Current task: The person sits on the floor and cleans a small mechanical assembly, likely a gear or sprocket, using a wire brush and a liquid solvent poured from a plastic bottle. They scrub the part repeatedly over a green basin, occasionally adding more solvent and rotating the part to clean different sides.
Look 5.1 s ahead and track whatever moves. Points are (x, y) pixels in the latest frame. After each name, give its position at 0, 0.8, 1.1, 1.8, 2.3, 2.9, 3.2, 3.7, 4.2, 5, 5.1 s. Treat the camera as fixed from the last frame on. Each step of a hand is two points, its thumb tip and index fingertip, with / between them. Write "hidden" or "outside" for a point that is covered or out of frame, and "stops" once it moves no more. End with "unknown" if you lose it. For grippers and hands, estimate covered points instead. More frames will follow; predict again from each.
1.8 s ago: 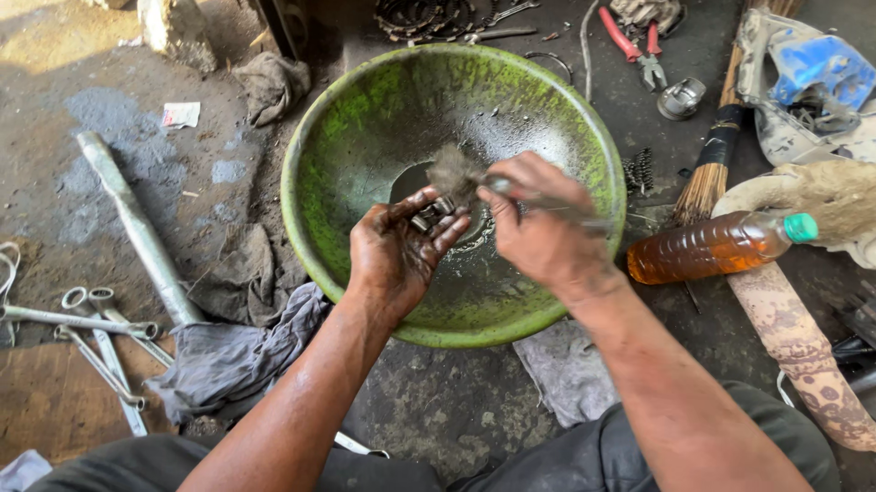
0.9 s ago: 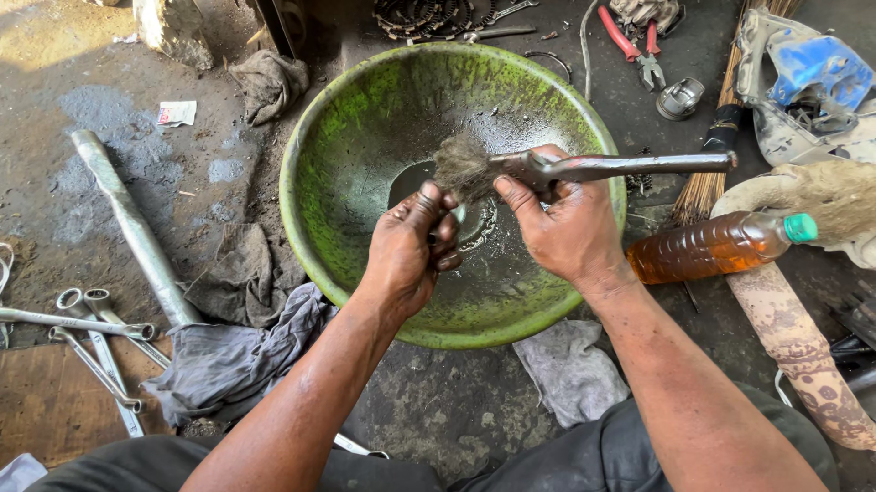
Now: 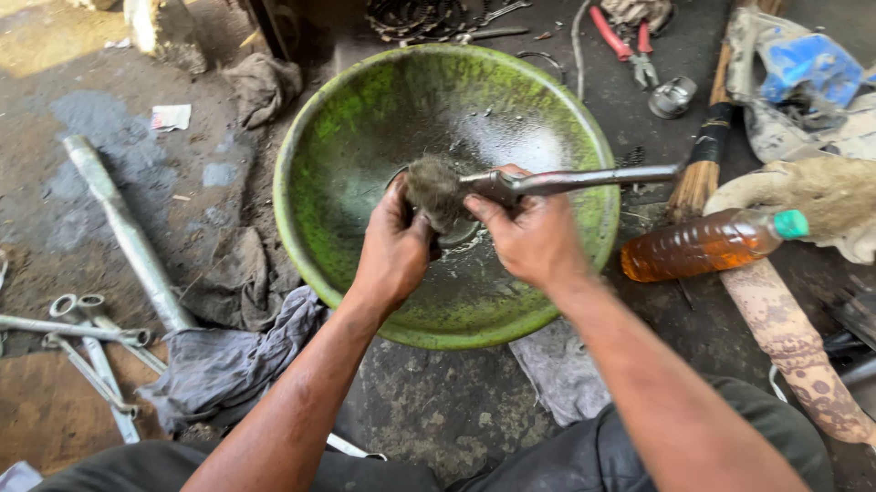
dirty paintbrush with dark handle: (523, 183) (552, 175) (529, 185) (486, 202) stops
handful of small metal bushings: (422, 219) (438, 213) (440, 214) (448, 209) (450, 209) (452, 207) (453, 207) (452, 203) (453, 205) (456, 215) (448, 212)
left hand: (436, 204)/(439, 198) (448, 218)/(443, 208) (454, 217)/(445, 210) (462, 216)/(449, 209) (459, 212)/(449, 208) (458, 209)/(454, 209) (456, 209)/(452, 209) (450, 201)/(458, 202) (451, 201)/(467, 207) (449, 204)/(460, 206) (442, 199)/(456, 200)
right hand: (481, 198)/(486, 198) (500, 191)/(508, 193) (491, 222)/(507, 218) (478, 208)/(470, 197) (481, 211)/(475, 200) (475, 214)/(472, 199) (481, 211)/(477, 202) (481, 212)/(476, 200) (469, 214)/(465, 197) (521, 196)/(513, 205) (524, 199)/(508, 210)

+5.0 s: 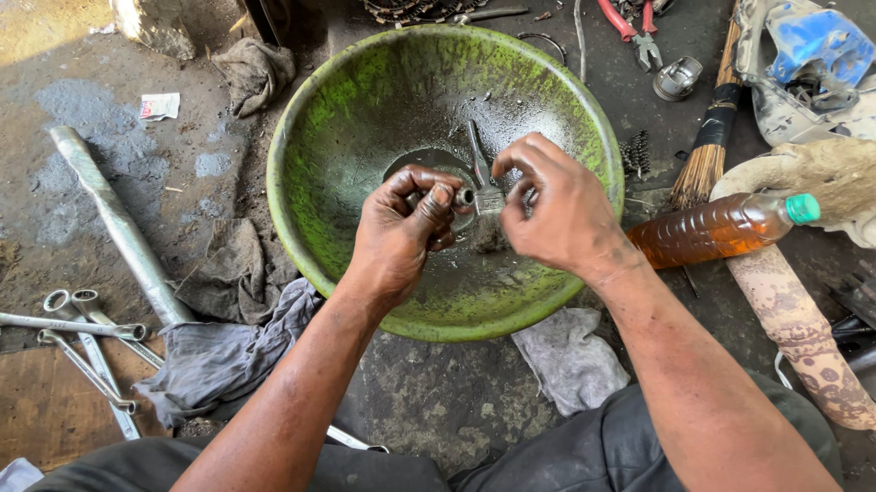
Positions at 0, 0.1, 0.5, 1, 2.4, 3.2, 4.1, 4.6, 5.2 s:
handful of small metal bushings: (452, 198) (443, 195) (448, 197) (445, 192) (434, 185) (428, 187) (458, 198) stops
left hand: (445, 187)/(456, 189) (437, 181)/(451, 183) (448, 183)/(456, 189) (445, 179)/(450, 187) (440, 182)/(444, 164) (450, 195)/(449, 166) (452, 214)/(466, 206) (451, 199)/(454, 200) (454, 204)/(458, 208)
right hand: (520, 178)/(512, 188) (522, 181)/(507, 193) (474, 209)/(467, 186) (491, 180)/(493, 178) (515, 182)/(531, 199) (539, 166)/(524, 163) (485, 203)/(485, 192) (485, 205)/(477, 184) (497, 183)/(492, 196)

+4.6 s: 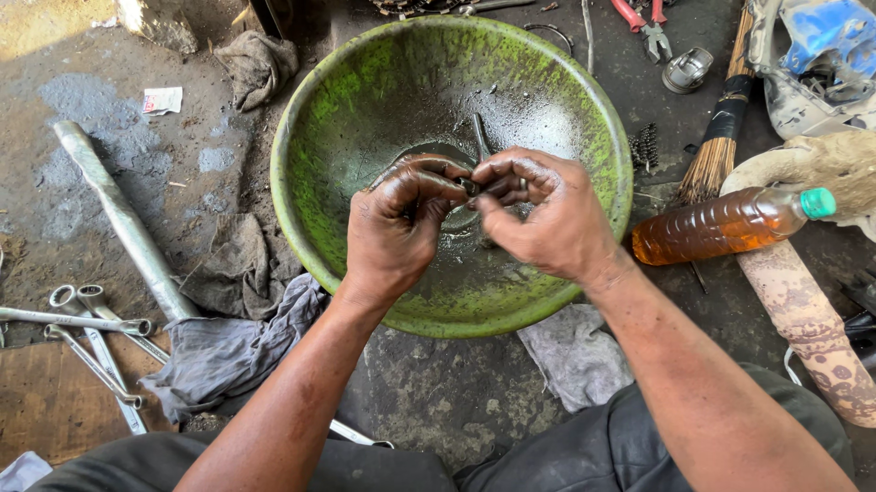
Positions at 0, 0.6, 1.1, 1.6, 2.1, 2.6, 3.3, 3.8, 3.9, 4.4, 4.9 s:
handful of small metal bushings: (463, 189) (464, 194) (466, 189) (451, 184) (416, 209) (410, 219) (456, 253) (472, 244) (490, 242) (495, 228) (502, 232)
plastic bottle of amber solvent with green cap: (730, 224) (730, 224) (730, 224) (730, 224) (731, 225) (745, 206) (642, 117) (656, 110) (667, 107) (696, 113) (706, 105)
left hand: (456, 197)/(459, 197) (459, 202)/(463, 206) (460, 198)/(461, 202) (454, 185)/(455, 173) (400, 164)/(419, 186) (387, 160)/(419, 198) (462, 199)/(477, 222) (468, 188)/(484, 218) (496, 199)/(502, 207) (484, 175)/(508, 192) (477, 181)/(516, 207)
right hand: (490, 203)/(482, 181) (502, 180)/(497, 193) (487, 198)/(480, 185) (470, 203)/(465, 183) (669, 241)/(689, 199) (703, 189)/(716, 201) (650, 86)/(644, 90) (645, 83)/(633, 77) (651, 76)/(634, 75) (669, 78)/(647, 83) (676, 73)/(653, 74)

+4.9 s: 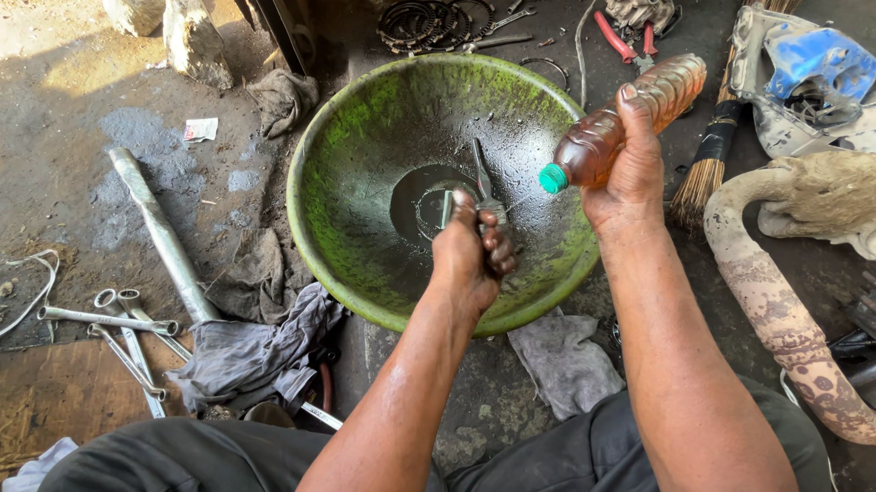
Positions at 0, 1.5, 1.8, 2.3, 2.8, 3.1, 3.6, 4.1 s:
handful of small metal bushings: (483, 241) (492, 228) (487, 229) (494, 229) (498, 243) (499, 239) (506, 232) (510, 224)
plastic bottle of amber solvent with green cap: (627, 123) (641, 121) stops
left hand: (461, 195)/(495, 218) (477, 198)/(495, 198) (475, 187)/(496, 204) (480, 198)/(495, 207) (499, 197)/(527, 205) (496, 192)/(528, 209) (498, 222)/(511, 203) (519, 228)/(521, 177)
right hand: (629, 97)/(618, 99) (642, 91)/(624, 99) stops

